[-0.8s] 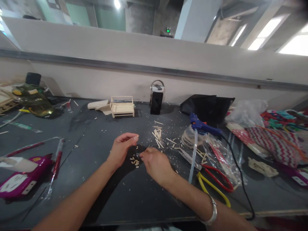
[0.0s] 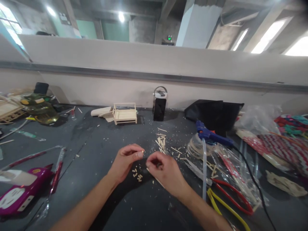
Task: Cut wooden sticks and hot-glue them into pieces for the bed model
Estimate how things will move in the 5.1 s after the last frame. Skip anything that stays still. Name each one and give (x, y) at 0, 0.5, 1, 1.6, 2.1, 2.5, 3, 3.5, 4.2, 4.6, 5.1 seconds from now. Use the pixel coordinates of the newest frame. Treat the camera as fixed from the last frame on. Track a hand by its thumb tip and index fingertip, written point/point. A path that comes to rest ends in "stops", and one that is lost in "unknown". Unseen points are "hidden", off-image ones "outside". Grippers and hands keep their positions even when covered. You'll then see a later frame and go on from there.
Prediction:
small glued wooden stick ornament: (143, 151) (147, 156) (148, 156) stops
short wooden stick piece: (147, 168) (158, 151) (157, 152) (153, 157) stops
left hand: (144, 155)/(142, 152) (147, 157)/(146, 156) (148, 158)/(148, 156) (149, 158)/(149, 157) (150, 159)/(150, 157) (150, 160)/(150, 158) (150, 160)/(150, 158) (151, 160)/(150, 159) (150, 161)/(149, 159) (149, 159)/(146, 156) (150, 159)/(148, 156)
right hand: (148, 163)/(146, 166) (158, 150)/(156, 149) (156, 152)/(155, 153) (154, 158)/(153, 158) (155, 158)/(152, 159) (153, 159)/(151, 159) (154, 159)/(151, 160) (154, 159)/(151, 161) (154, 159)/(151, 161) (154, 163)/(152, 153) (155, 158)/(152, 157)

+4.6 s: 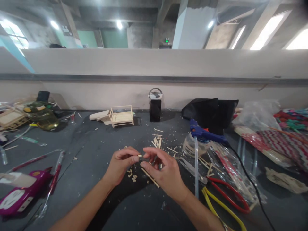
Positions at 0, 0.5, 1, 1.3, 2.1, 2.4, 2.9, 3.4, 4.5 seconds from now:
blue hot glue gun: (200, 132) (200, 132) (200, 132) (200, 132) (200, 132) (200, 132) (200, 133) (225, 115) (168, 160)
small glued wooden stick ornament: (139, 156) (141, 156) (142, 157) (143, 156) (143, 158) (137, 155) (135, 153) (134, 151) (137, 154)
left hand: (140, 159)/(138, 156) (141, 158)/(140, 156) (142, 160)/(142, 156) (141, 160)/(142, 154) (144, 162)/(143, 161) (139, 158)/(137, 158) (137, 157)/(135, 157) (135, 155)/(134, 155) (138, 156)/(137, 155)
right hand: (144, 163)/(142, 153) (146, 158)/(143, 157) (145, 157)/(143, 159) (147, 156)/(144, 158) (146, 159)/(142, 159) (197, 147)/(192, 138) (209, 140)/(202, 129) (222, 125)/(214, 128) (168, 171)/(162, 172)

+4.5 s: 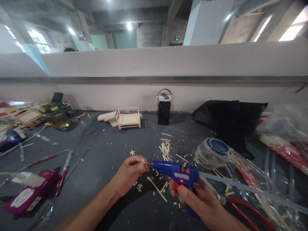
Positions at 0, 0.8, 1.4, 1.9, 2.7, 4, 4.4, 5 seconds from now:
blue hot glue gun: (179, 174) (178, 174) (178, 173) (179, 173) hidden (222, 145) stops
small glued wooden stick ornament: (143, 162) (144, 163) (143, 162) (143, 161) (142, 159) (139, 156) (139, 155) (142, 160)
left hand: (144, 166)/(143, 163) (145, 166)/(143, 163) (145, 166)/(144, 163) (144, 165)/(144, 163) (143, 163)/(141, 161) (139, 159)/(137, 156) (140, 160)/(138, 156) (142, 164)/(141, 161)

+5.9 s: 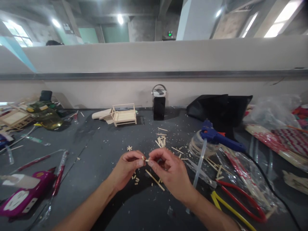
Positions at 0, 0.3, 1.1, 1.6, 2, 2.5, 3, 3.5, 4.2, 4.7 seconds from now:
right hand: (150, 161)/(149, 160) (151, 161)/(149, 161) (151, 162)/(149, 162) (151, 163)/(150, 164) (151, 162)/(150, 164) (152, 163)/(150, 165) (151, 163)/(150, 166) (151, 163)/(150, 166) (151, 164)/(148, 164) (150, 161)/(148, 159)

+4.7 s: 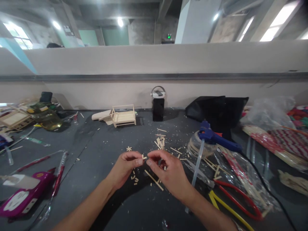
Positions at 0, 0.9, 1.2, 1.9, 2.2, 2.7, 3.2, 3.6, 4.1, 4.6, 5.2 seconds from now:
right hand: (149, 161)/(147, 159) (150, 162)/(147, 165) (151, 162)/(147, 158) (148, 163)/(147, 164) (149, 162)/(146, 165) (148, 163)/(146, 166) (149, 162)/(146, 164) (149, 162)/(146, 163) (149, 163)/(146, 163) (150, 163)/(146, 163) (150, 163)/(147, 165)

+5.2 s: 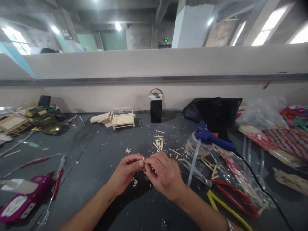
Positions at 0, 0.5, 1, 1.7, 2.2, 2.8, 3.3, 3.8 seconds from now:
blue hot glue gun: (206, 135) (206, 135) (206, 135) (235, 125) (174, 156) (171, 161) stops
small glued wooden stick ornament: (144, 158) (140, 158) (137, 156) (136, 155) (137, 155) (139, 157) stops
left hand: (145, 162)/(145, 161) (141, 161)/(141, 162) (139, 159)/(138, 163) (138, 157)/(137, 160) (138, 158)/(139, 159) (140, 160)/(140, 161) stops
right hand: (148, 164)/(146, 166) (152, 163)/(150, 167) (217, 139)/(214, 133) (226, 132)/(217, 129) (172, 158)/(166, 166) (169, 163)/(166, 174) (169, 164)/(168, 178) (169, 163)/(169, 179)

